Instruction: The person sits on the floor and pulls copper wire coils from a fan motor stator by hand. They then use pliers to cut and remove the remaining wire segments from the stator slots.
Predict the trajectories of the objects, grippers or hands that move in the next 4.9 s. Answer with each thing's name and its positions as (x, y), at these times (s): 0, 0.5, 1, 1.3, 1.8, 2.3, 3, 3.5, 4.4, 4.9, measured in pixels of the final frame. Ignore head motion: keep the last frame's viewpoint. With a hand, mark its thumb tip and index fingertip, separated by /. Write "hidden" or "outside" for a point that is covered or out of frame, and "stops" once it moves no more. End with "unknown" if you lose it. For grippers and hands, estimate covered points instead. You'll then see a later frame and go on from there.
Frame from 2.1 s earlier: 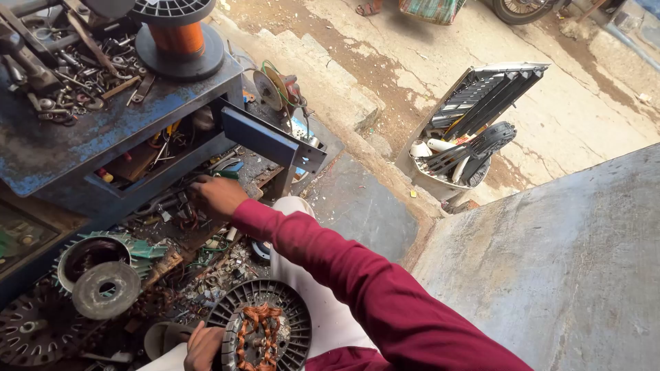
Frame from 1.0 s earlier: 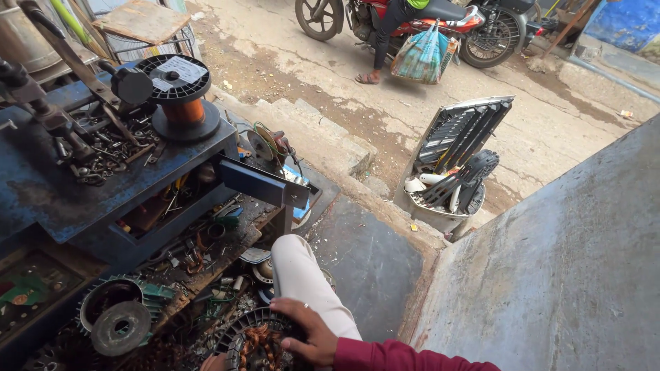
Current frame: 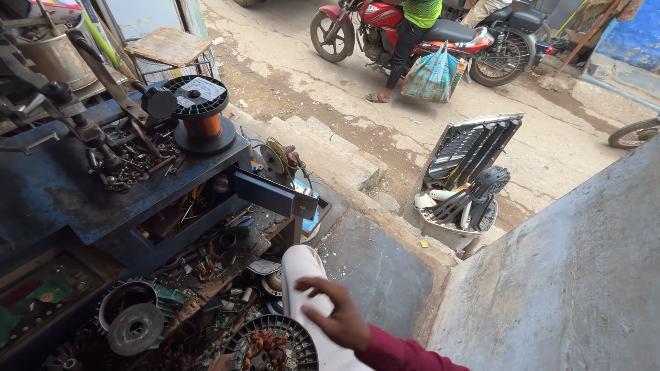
fan motor stator with copper coils: (264, 351) (280, 346) (274, 341) (279, 341) (274, 335) stops
round black ribbed plastic tray: (269, 353) (284, 337) stops
left hand: (248, 350)/(245, 338) (253, 354)/(257, 340) (257, 341)/(261, 328) (273, 327)/(261, 312) (269, 340)/(256, 313) (261, 333)/(254, 306) (268, 334)/(240, 317) (269, 335)/(240, 317) (268, 342)/(241, 315) (259, 332)/(238, 328)
right hand: (302, 308)/(297, 281) (282, 326)/(279, 317) (286, 321)/(280, 305) (281, 320)/(287, 314) (274, 330)/(272, 319) (279, 330)/(271, 323) (282, 331)/(281, 324) (281, 332)/(279, 323) (282, 338)/(277, 330) (280, 337)/(278, 330)

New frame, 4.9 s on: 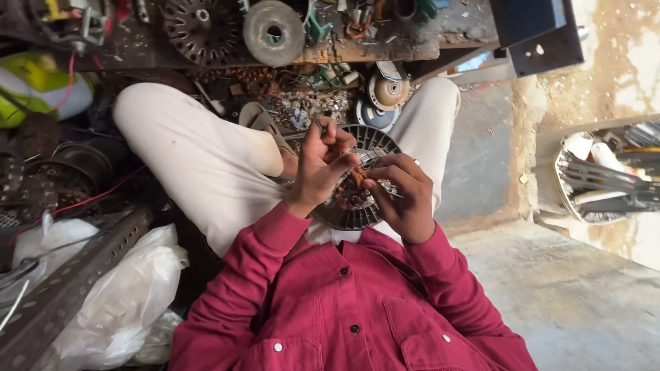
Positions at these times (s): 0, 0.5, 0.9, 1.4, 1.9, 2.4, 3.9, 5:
copper wire coil piece: (358, 177) (365, 172) (363, 171) (372, 169) (363, 174) (364, 176) (364, 174) (355, 20)
left hand: (356, 160)/(335, 137) (354, 159)/(344, 143) (353, 157)/(332, 144) (355, 155)/(334, 150) (353, 155)/(335, 160) (351, 160)/(338, 158) (347, 158)/(330, 145) (338, 159)/(343, 147)
right hand: (366, 180)/(371, 174) (371, 178)/(377, 175) (373, 176)/(376, 168) (391, 172)/(395, 177) (370, 179)/(375, 169) (368, 175)/(365, 167) (357, 180)/(370, 179) (363, 28)/(363, 3)

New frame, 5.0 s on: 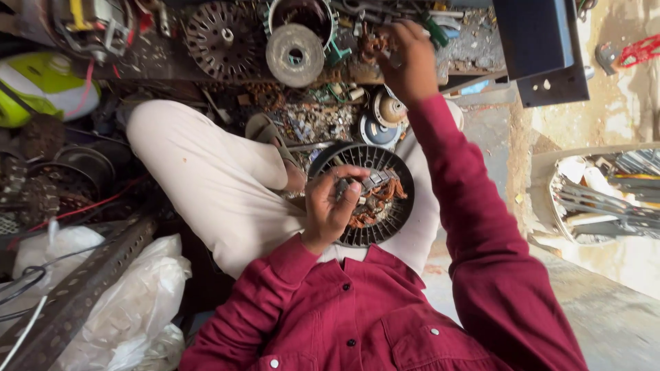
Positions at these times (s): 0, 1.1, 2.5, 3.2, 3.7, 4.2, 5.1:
fan motor stator with copper coils: (371, 194) (375, 195) (381, 195) (383, 197) (384, 195) (386, 196) (383, 183)
left hand: (356, 184)/(361, 173) (367, 195)/(372, 170) (370, 193)/(363, 168) (375, 186)/(376, 175) (386, 185)/(370, 178) (387, 182)/(373, 178) (363, 191)/(346, 195)
right hand: (381, 53)/(383, 31) (383, 200)/(392, 190) (400, 195)/(401, 214) (396, 70)/(395, 61) (413, 135)/(404, 134) (406, 172)/(403, 157) (422, 164)/(405, 149)

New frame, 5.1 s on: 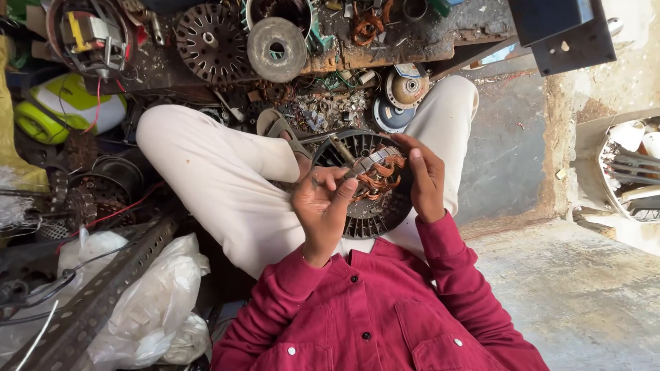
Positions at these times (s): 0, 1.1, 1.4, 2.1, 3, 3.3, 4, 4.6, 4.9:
copper wire coil piece: hidden hidden hidden hidden hidden (335, 205) (337, 199) (396, 58) (386, 19)
left hand: (352, 182)/(335, 187) (350, 167)/(351, 144) (348, 168)/(347, 146) (345, 164)/(345, 159) (341, 167)/(338, 163) (336, 172)/(328, 171) (336, 178)/(330, 174) stops
right hand: (416, 151)/(399, 135) (347, 201)/(359, 196) (357, 197)/(367, 190) (351, 201)/(359, 193) (354, 200)/(358, 195) (348, 205)/(354, 205) (354, 199)/(358, 195) (400, 62)/(413, 56) (381, 18)/(383, 5)

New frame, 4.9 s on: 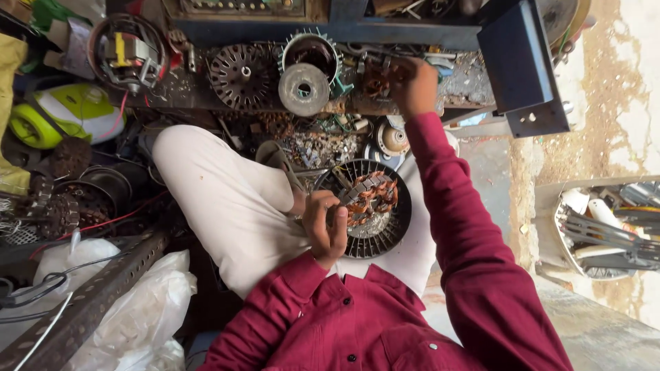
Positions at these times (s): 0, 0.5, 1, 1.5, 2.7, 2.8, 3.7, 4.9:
fan motor stator with copper coils: (367, 196) (373, 196) (368, 212) (377, 206) (378, 195) (376, 195) (377, 197) (372, 194)
left hand: (342, 207)/(337, 204) (349, 191)/(353, 196) (348, 185)/(349, 192) (363, 186)/(348, 189) (359, 197)/(355, 181) (358, 197)/(354, 177) (346, 193)/(350, 171) (346, 184)/(342, 193)
right hand: (388, 72)/(391, 63) (363, 228)/(371, 208) (361, 235)/(366, 225) (353, 237)/(357, 236) (393, 94)/(398, 92) (385, 76)/(390, 74) (363, 224)/(367, 206) (359, 228)/(364, 219)

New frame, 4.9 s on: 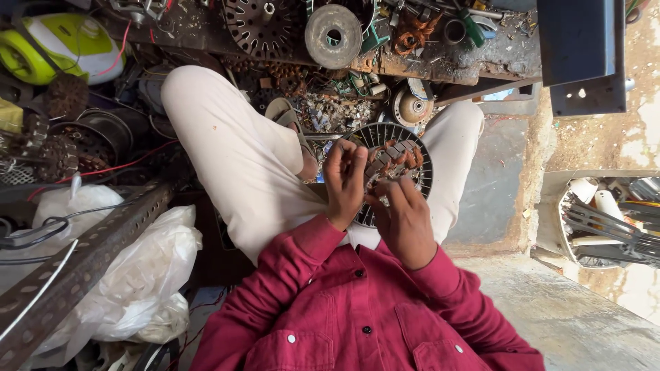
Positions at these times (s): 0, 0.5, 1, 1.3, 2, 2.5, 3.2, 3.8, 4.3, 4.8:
fan motor stator with copper coils: (390, 163) (389, 165) (389, 170) (386, 170) (387, 172) (389, 176) (385, 179) (374, 186) (396, 193) (396, 227)
round black ribbed plastic tray: (381, 175) (381, 175) (381, 175) (381, 175) (381, 175) (381, 175) (381, 175) (381, 175) (386, 185) (387, 218)
left hand: (363, 149)/(356, 159) (357, 159)/(358, 174) (385, 216)/(373, 180) (384, 208)/(374, 181) (383, 211)/(371, 186) (380, 212)/(369, 190) (376, 216)/(367, 194) (367, 220)/(360, 201) (373, 214)/(377, 186) (372, 230)/(368, 210)
right hand: (371, 197)/(378, 188) (366, 200)/(376, 193) (390, 200)/(391, 192) (390, 202)/(385, 192) (388, 202)/(394, 198) (391, 206)/(395, 202) (448, 179)/(451, 182) (409, 53)/(409, 48) (406, 146)/(402, 144) (401, 176)/(400, 179)

